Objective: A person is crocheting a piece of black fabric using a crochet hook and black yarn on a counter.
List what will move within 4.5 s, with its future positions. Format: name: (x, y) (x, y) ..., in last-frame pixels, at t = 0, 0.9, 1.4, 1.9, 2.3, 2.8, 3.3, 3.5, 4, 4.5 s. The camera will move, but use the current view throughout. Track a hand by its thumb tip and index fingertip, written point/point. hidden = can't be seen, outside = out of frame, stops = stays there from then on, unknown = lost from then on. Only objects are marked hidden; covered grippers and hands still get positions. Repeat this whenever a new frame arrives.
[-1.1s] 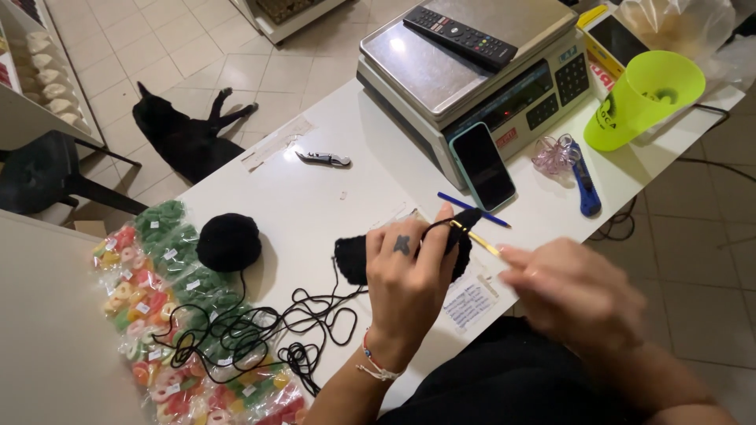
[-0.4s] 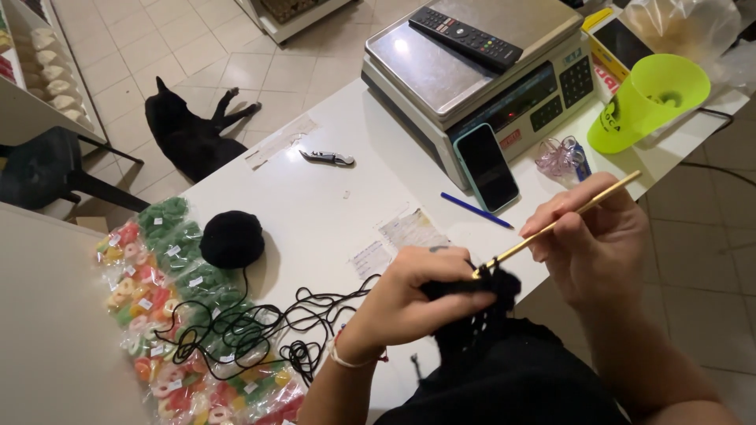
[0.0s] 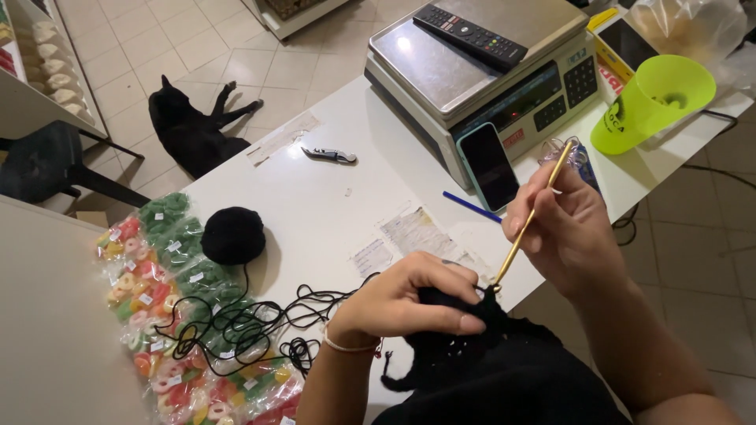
gold crochet hook: (532, 217) (524, 319) (584, 234) (528, 244) (518, 247) (560, 224) (556, 221) (551, 226) (564, 231) (518, 166)
black crocheted fabric piece: (458, 336) (470, 290) (487, 272) (475, 255) (494, 276) (473, 323) (475, 324) (493, 307) (495, 291) (474, 272)
left hand: (480, 330)/(455, 330) (477, 254)/(470, 265) (479, 250)/(484, 249) (471, 236)/(472, 215) (493, 253)/(498, 215) (493, 308)/(477, 313) (498, 305)/(483, 314) (508, 290)/(498, 288) (490, 253)/(491, 260) (452, 208)/(464, 228)
right hand: (543, 199)/(530, 197) (485, 306)/(514, 308) (572, 233)/(590, 228) (552, 256)/(551, 243) (522, 271)/(541, 251) (570, 219)/(566, 213) (569, 205)/(568, 215) (561, 213)/(566, 229) (551, 223)/(550, 233) (487, 302)/(484, 228)

